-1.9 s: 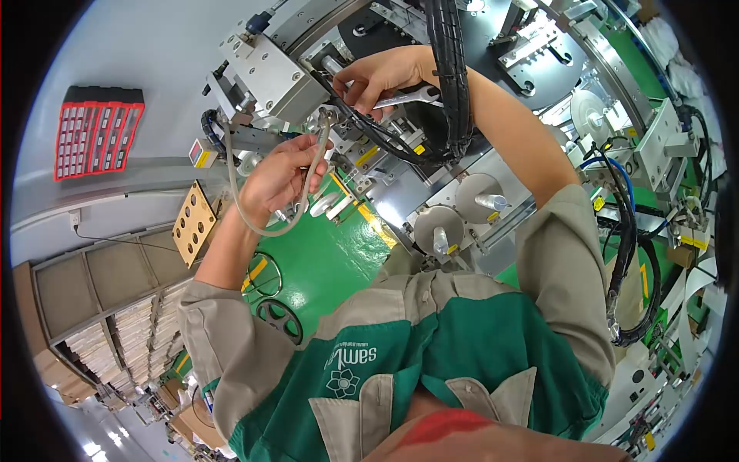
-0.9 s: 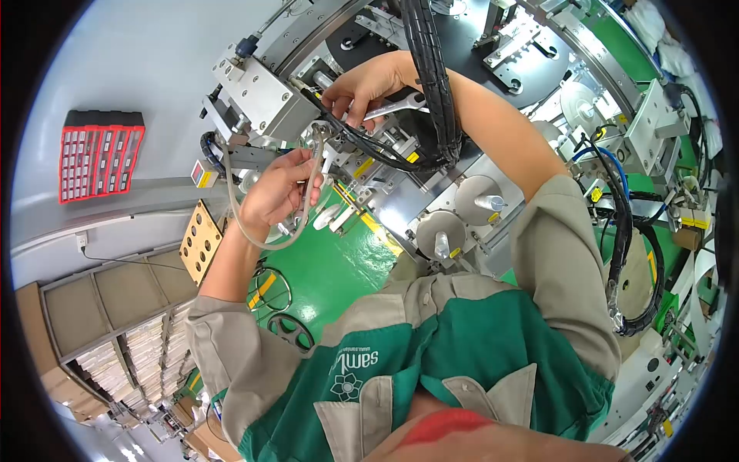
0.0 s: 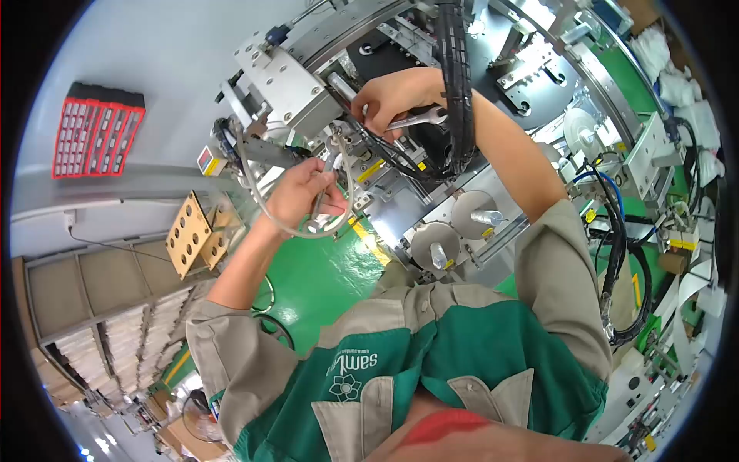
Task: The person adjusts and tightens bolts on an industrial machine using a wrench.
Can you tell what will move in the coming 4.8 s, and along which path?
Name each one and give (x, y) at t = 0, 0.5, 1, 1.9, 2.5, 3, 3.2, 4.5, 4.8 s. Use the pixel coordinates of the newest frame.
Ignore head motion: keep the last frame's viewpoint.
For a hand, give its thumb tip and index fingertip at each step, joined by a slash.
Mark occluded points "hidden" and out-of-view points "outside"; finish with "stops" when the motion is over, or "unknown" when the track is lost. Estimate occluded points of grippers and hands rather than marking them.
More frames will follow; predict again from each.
silver open-end wrench: (323, 191) (339, 156) (332, 152) (333, 154) (344, 173) (336, 188) (339, 182) (341, 187) (329, 183)
silver open-end wrench: (406, 121) (404, 120) (392, 130) (400, 129) hidden hidden hidden hidden hidden
left hand: (330, 173)/(333, 175) (349, 143)/(348, 148) (344, 147)/(347, 144) (345, 148)/(345, 151) (353, 172)/(343, 154) (342, 182)/(336, 162) (346, 181)/(344, 158) (336, 172)/(340, 144) (335, 180)/(330, 157)
right hand: (378, 138)/(364, 130) (377, 126)/(376, 127) (376, 140)/(377, 150) (374, 131)/(373, 137) (367, 125)/(364, 129) (381, 131)/(376, 117) (368, 135)/(362, 122) (366, 137)/(368, 131) (358, 139)/(359, 130)

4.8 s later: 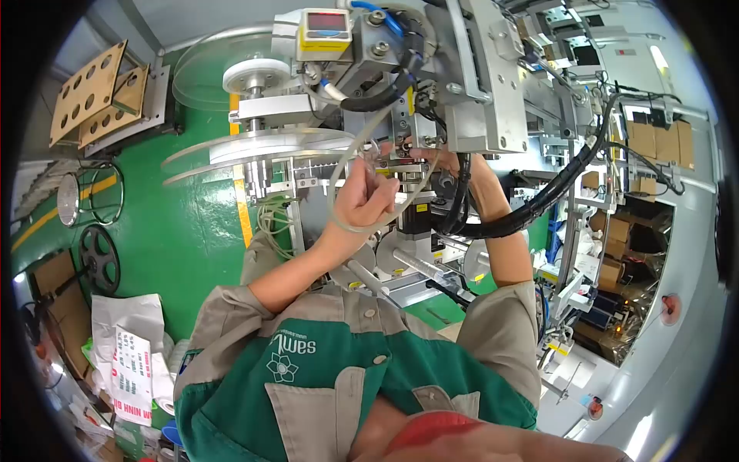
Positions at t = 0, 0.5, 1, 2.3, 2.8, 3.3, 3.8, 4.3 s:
silver open-end wrench: (372, 176) (379, 198) (380, 192) (414, 199) (393, 190) (391, 175) (386, 169) (386, 168)
left hand: (392, 183)/(388, 149) (390, 185)/(393, 169) (396, 168)/(392, 165) (432, 170)/(429, 174) (415, 170)/(409, 154) (417, 159)/(415, 145) (413, 148)/(416, 148) (416, 147)/(413, 147)
right hand: (413, 152)/(414, 141) (464, 153)/(453, 153) (454, 160)/(434, 147) (440, 163)/(428, 153) (442, 164)/(431, 157) (442, 163)/(431, 155) (440, 165)/(427, 158) (444, 160)/(430, 153)

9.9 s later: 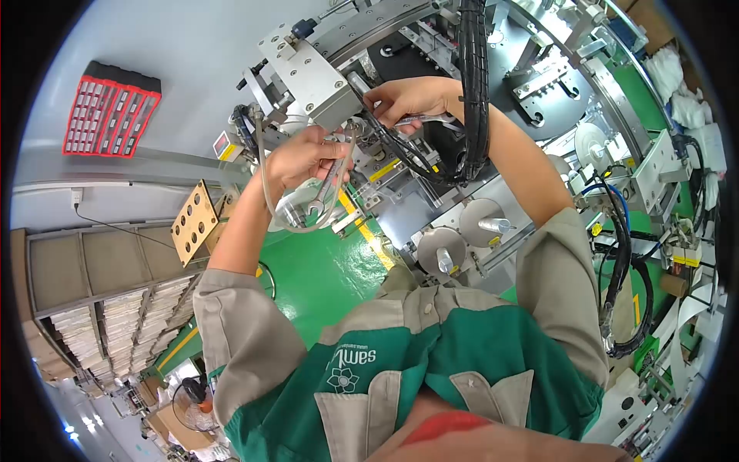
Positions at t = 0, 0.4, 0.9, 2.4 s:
silver open-end wrench: (331, 173) (332, 173) (330, 181) (351, 184)
left hand: (347, 146)/(347, 150) (348, 146)/(348, 152) (341, 154)/(344, 138) (345, 162)/(357, 138)
right hand: (388, 129)/(375, 121) (388, 129)/(374, 120) (387, 127)/(371, 117) (366, 139)/(371, 143)

